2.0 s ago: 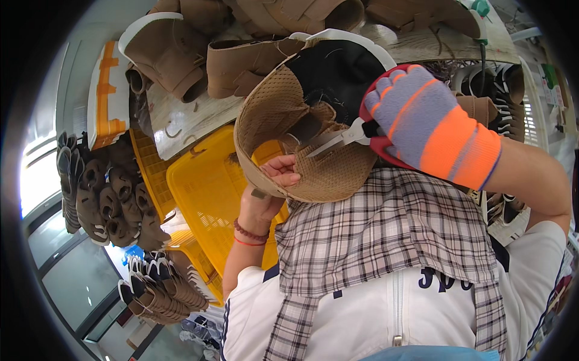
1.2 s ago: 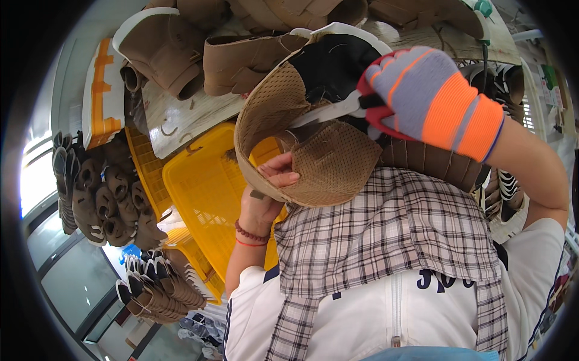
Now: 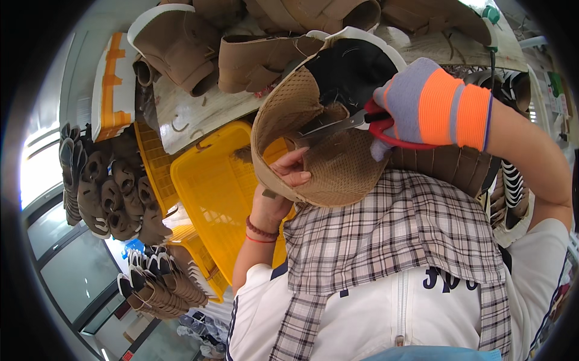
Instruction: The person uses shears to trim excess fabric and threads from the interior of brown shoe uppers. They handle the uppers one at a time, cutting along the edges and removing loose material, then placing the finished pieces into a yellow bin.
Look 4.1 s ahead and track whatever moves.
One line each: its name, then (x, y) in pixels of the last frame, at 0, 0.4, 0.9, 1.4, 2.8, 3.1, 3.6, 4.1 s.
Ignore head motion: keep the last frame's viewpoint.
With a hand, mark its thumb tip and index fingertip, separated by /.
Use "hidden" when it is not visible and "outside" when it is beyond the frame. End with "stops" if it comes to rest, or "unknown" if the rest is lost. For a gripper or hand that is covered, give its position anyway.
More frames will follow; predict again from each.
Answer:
red-handled shears: (360, 118) (361, 113) (336, 110) (346, 122) (519, 146) (508, 121) (500, 134) (500, 134)
brown shoe upper: (321, 122) (315, 117) (316, 117) (318, 118) (498, 170) (487, 151) stops
nested stack of brown shoe uppers: (439, 164) (439, 164) (439, 164) (439, 164) (425, 120) (406, 121) (414, 129) (427, 131)
left hand: (307, 177)/(307, 149) (263, 135)/(262, 118) (261, 132)/(259, 119) (261, 136)/(262, 123) (482, 141)/(502, 110) (484, 135)/(495, 97) (359, 109)/(374, 75) (431, 112)/(395, 90)
right hand: (383, 146)/(399, 108) (367, 147)/(393, 120) (351, 134)/(390, 116) (368, 143)/(385, 104) (499, 164)/(502, 145) (479, 134)/(483, 119) (482, 149)/(480, 135) (481, 140)/(476, 128)

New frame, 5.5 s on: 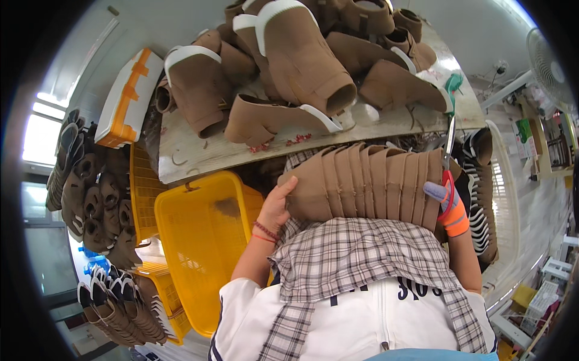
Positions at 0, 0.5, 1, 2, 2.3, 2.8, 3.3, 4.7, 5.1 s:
red-handled shears: (447, 162) (456, 185) (474, 201) (178, 215) (182, 256) (212, 227) (297, 186) (334, 172) (349, 167)
brown shoe upper: (438, 188) (441, 205) (462, 213) (203, 187) (194, 207) (224, 205) (244, 206) hidden hidden
nested stack of brown shoe uppers: (362, 185) (368, 190) (371, 189) (201, 248) (211, 268) (231, 249) (248, 232) (242, 219) (242, 219)
brown shoe upper: (267, 122) (267, 122) (267, 122) (267, 122) (267, 122) (267, 122) (267, 122) (299, 181) (304, 180)
left hand: (293, 179)/(305, 174) (301, 201)/(311, 185) (291, 230)/(302, 194) (209, 308)/(202, 294) (225, 315)/(222, 305) (235, 281)/(239, 275) (257, 257)/(259, 262) (275, 215)/(281, 205) (280, 213)/(286, 203)
right hand: (427, 191)/(426, 172) (433, 217)/(427, 182) (441, 226)/(449, 191) (199, 244)/(182, 231) (193, 252)/(184, 245) (219, 229)/(216, 222) (300, 207)/(301, 186) (346, 178)/(344, 163) (358, 172)/(358, 156)

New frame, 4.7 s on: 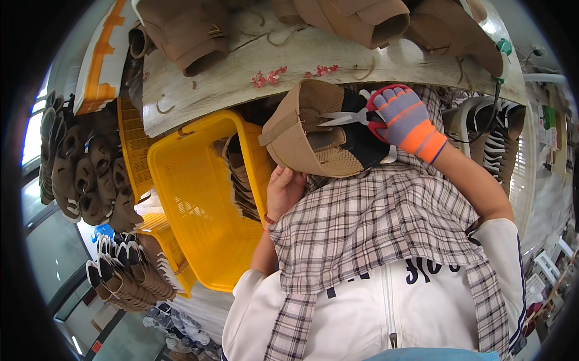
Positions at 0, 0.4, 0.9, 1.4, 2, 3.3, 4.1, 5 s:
red-handled shears: (362, 116) (379, 112) (388, 113) (381, 121) (369, 117) (379, 118) (376, 119) (363, 156)
brown shoe upper: (318, 128) (326, 127) (331, 127) (332, 125) (333, 124) (335, 125) (334, 125) (321, 139)
left hand: (286, 168)/(293, 154) (292, 167)/(300, 153) (292, 169)/(300, 154) (287, 166)/(298, 147) (303, 113)/(300, 99) (305, 118)/(300, 107) (299, 108)/(295, 92) (300, 167)/(295, 152)
right hand: (376, 126)/(376, 107) (389, 119)/(391, 100) (396, 122)/(398, 103) (391, 130)/(395, 117) (383, 123)/(385, 106) (385, 128)/(393, 117) (385, 128)/(392, 109) (379, 164)/(384, 144)

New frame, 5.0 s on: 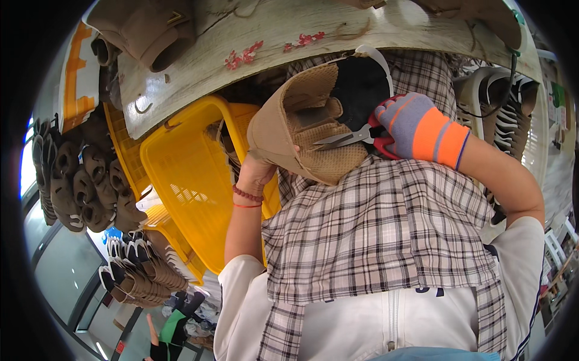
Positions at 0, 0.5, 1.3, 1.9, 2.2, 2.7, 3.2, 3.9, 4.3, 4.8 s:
red-handled shears: (364, 134) (364, 130) (338, 120) (342, 119) (336, 121) (340, 123) (336, 101) (341, 114) (372, 101) (362, 100)
left hand: (293, 150)/(287, 134) (294, 147)/(288, 130) (288, 148)/(291, 139) (292, 147)/(292, 133) (293, 148)/(292, 133) (294, 147)/(294, 133) (266, 109)/(266, 95) (268, 115)/(267, 101) (287, 99)/(282, 81) (283, 86)/(290, 95)
right hand: (383, 143)/(387, 120) (384, 139)/(386, 115) (363, 122)/(364, 107) (360, 148)/(368, 104) (353, 150)/(364, 110) (355, 141)/(373, 119) (347, 112)/(372, 117) (344, 135)/(378, 125) (385, 98)/(392, 131) (365, 113)/(389, 119)

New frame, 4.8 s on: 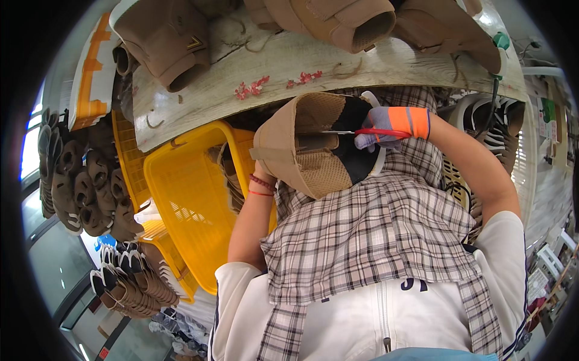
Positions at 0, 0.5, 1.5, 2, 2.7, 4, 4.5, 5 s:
red-handled shears: (353, 132) (366, 143) (374, 140) (372, 138) (402, 138) (347, 124) stops
brown shoe upper: (312, 143) (311, 137) (226, 128) (143, 108) stops
brown shoe upper: (165, 43) (165, 43) (165, 43) (165, 43) (206, 131) (304, 139) (305, 137) (305, 133)
left hand: (283, 118)/(289, 126) (284, 160)/(281, 143) (181, 206)/(184, 175) (125, 125)/(111, 113) (180, 157)/(169, 135) (272, 140)/(275, 131) stops
right hand: (354, 144)/(377, 149) (377, 158)/(385, 132) (382, 151)/(386, 138) (380, 148)/(385, 137) (402, 155)/(409, 141) (360, 128)/(362, 112) (360, 129)/(361, 114) (363, 128)/(367, 115)

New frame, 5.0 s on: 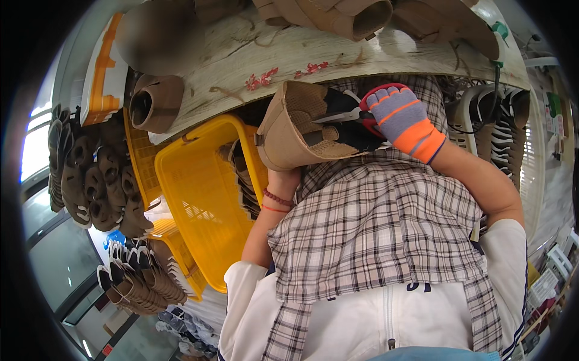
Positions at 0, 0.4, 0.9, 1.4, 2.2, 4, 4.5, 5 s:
red-handled shears: (356, 114) (359, 102) (369, 111) (357, 151) (355, 148) (344, 140) (332, 143) (346, 130)
brown shoe upper: (314, 125) (314, 125) (313, 136) stops
left hand: (282, 134)/(283, 123) (283, 134)/(283, 124) (266, 139)/(271, 129) (291, 174)/(288, 159) (295, 171)/(287, 159) (294, 171)/(293, 159) (292, 170)/(291, 159) (296, 170)/(296, 158)
right hand: (371, 117)/(374, 104) (372, 117)/(376, 108) (375, 125)/(380, 108) (373, 156)/(375, 138) (370, 148)/(370, 133) (358, 160)/(364, 126) (347, 154)/(356, 137) (356, 151)/(369, 122)

